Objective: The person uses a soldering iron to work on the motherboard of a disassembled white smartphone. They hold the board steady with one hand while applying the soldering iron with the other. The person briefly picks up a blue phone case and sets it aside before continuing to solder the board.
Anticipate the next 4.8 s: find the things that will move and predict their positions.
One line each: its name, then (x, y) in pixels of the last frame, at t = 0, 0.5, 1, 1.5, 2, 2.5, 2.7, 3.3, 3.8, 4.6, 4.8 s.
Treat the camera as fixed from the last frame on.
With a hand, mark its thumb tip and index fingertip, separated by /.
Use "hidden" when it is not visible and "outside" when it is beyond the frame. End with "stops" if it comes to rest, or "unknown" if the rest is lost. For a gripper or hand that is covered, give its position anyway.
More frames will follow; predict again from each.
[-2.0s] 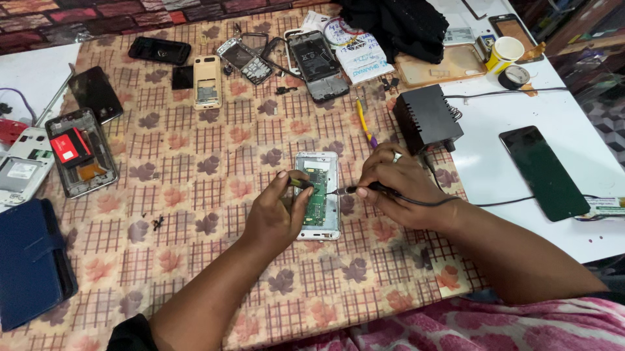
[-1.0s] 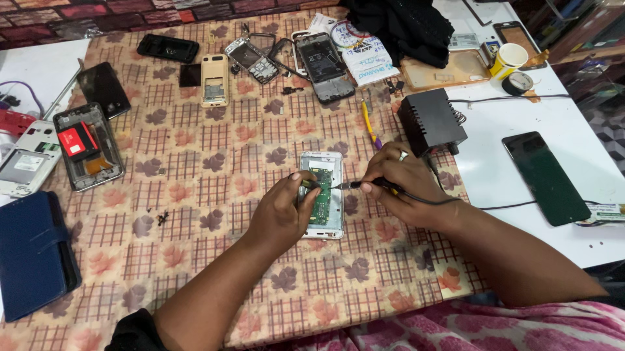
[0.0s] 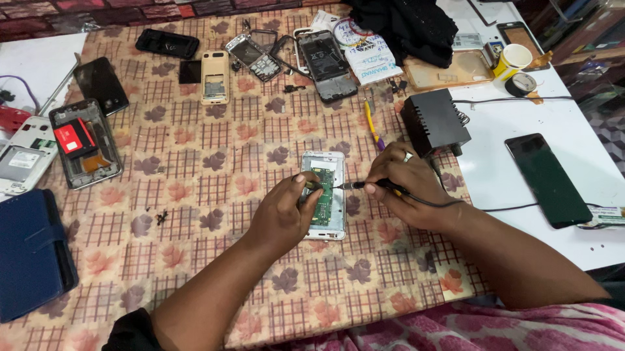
small green and black hand tool: (311, 185) (312, 185) (313, 186) (313, 186) (312, 186) (306, 182) (307, 182) (302, 177) (301, 175) (300, 177) (296, 176)
left hand: (321, 194)/(302, 178) (321, 194)/(303, 177) (321, 194)/(303, 179) (321, 193)/(303, 178) (323, 192)/(306, 177) (312, 190)/(308, 179) (314, 190)/(309, 178) (311, 188)/(306, 174) stops

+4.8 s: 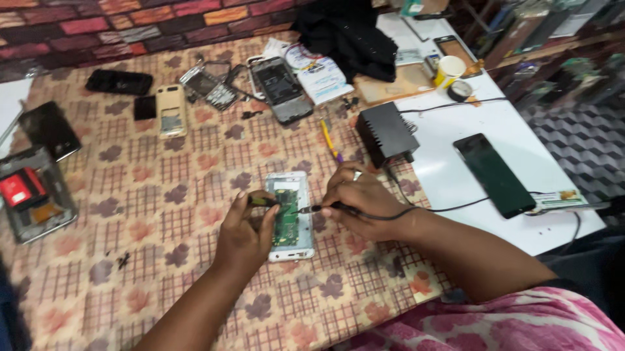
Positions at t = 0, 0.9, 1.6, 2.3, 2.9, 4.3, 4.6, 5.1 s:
left hand: (274, 211)/(269, 199) (276, 211)/(268, 199) (277, 210)/(271, 200) (280, 211)/(251, 192) stops

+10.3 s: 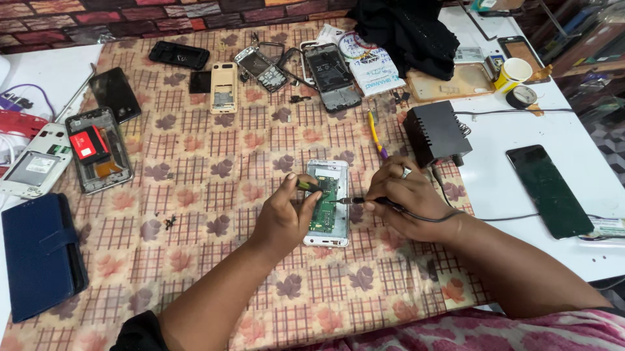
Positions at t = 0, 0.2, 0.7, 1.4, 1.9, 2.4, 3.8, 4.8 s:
black corded soldering iron: (381, 200) (380, 200) (380, 196) (380, 194) (382, 184) (381, 186) (378, 193) (377, 198)
small green and black hand tool: (308, 185) (298, 180) (287, 214) (298, 209) (307, 210) stops
left hand: (317, 195)/(295, 169) (311, 189)/(284, 171) (302, 220)/(272, 200) (309, 218)/(285, 201) (314, 216)/(297, 212) (314, 216)/(292, 209) (314, 215)/(298, 211) (314, 214)/(298, 209)
right hand: (369, 207)/(371, 200) (368, 207)/(371, 199) (368, 204)/(371, 197) (368, 202)/(370, 195) (368, 193)/(369, 182) (367, 195)/(368, 186) (368, 202)/(365, 193) (366, 206)/(365, 196)

